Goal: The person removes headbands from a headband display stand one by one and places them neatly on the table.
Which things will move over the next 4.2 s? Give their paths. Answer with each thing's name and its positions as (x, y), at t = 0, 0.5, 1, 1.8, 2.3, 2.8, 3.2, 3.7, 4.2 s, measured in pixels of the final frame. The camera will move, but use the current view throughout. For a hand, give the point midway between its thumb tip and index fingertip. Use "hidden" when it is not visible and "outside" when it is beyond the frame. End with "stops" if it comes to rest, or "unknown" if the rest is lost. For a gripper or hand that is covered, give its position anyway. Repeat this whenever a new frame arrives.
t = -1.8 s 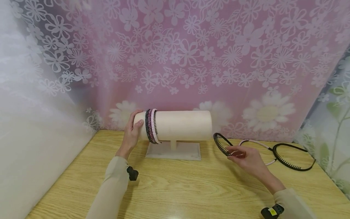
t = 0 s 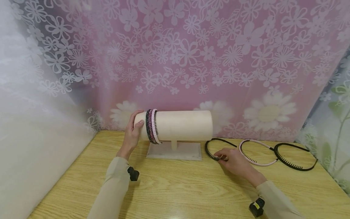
right hand: (220, 158) (225, 153) (230, 151) (230, 135) (224, 128) (214, 124) (206, 123) (200, 121) (192, 121)

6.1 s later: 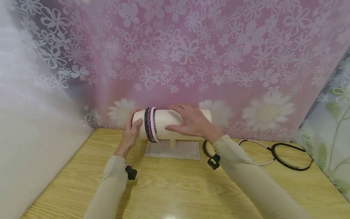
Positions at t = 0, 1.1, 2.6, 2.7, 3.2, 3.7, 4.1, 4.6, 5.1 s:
pink headband with black teeth: (154, 125) (154, 125) (156, 125) (156, 125) (157, 125) (157, 125) (158, 126) (159, 126) (163, 125)
right hand: (170, 117) (159, 115) (159, 117) (159, 117) (160, 118) (160, 118) (161, 118) (162, 118) (165, 119)

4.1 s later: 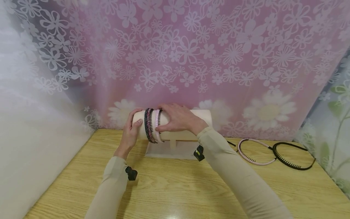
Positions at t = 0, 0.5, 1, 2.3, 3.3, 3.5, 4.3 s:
pink headband with black teeth: (157, 126) (159, 126) (163, 126) (169, 125) (176, 126) (177, 126) (183, 126)
right hand: (160, 118) (161, 119) (165, 120) (171, 120) (178, 119) (179, 119) (184, 119)

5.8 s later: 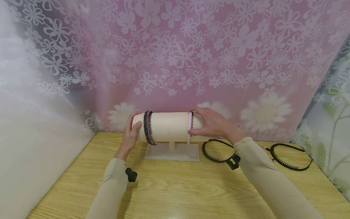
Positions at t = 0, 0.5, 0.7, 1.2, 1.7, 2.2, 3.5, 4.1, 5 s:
pink headband with black teeth: (190, 128) (193, 127) (194, 127) (196, 127) (199, 127) (203, 126) (205, 124) stops
right hand: (191, 122) (194, 122) (195, 122) (197, 122) (200, 122) (203, 122) (207, 123) (211, 131) (213, 135)

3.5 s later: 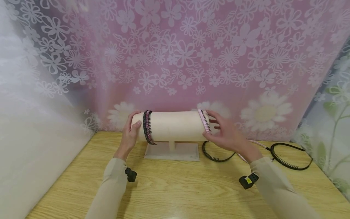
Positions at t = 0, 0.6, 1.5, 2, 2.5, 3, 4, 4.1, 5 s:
pink headband with black teeth: (205, 123) (205, 123) (206, 123) (206, 123) (210, 122) (218, 122) (243, 137) (246, 138) (276, 153)
right hand: (208, 122) (212, 131) (213, 134) (215, 134) (218, 133) (226, 135) (254, 154) (257, 156) (286, 172)

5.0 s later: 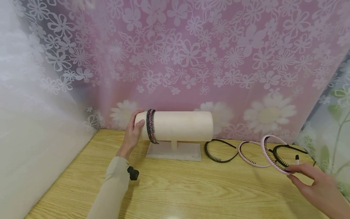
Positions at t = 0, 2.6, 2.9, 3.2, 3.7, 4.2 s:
pink headband with black teeth: (279, 155) hidden hidden hidden (315, 191) (315, 191)

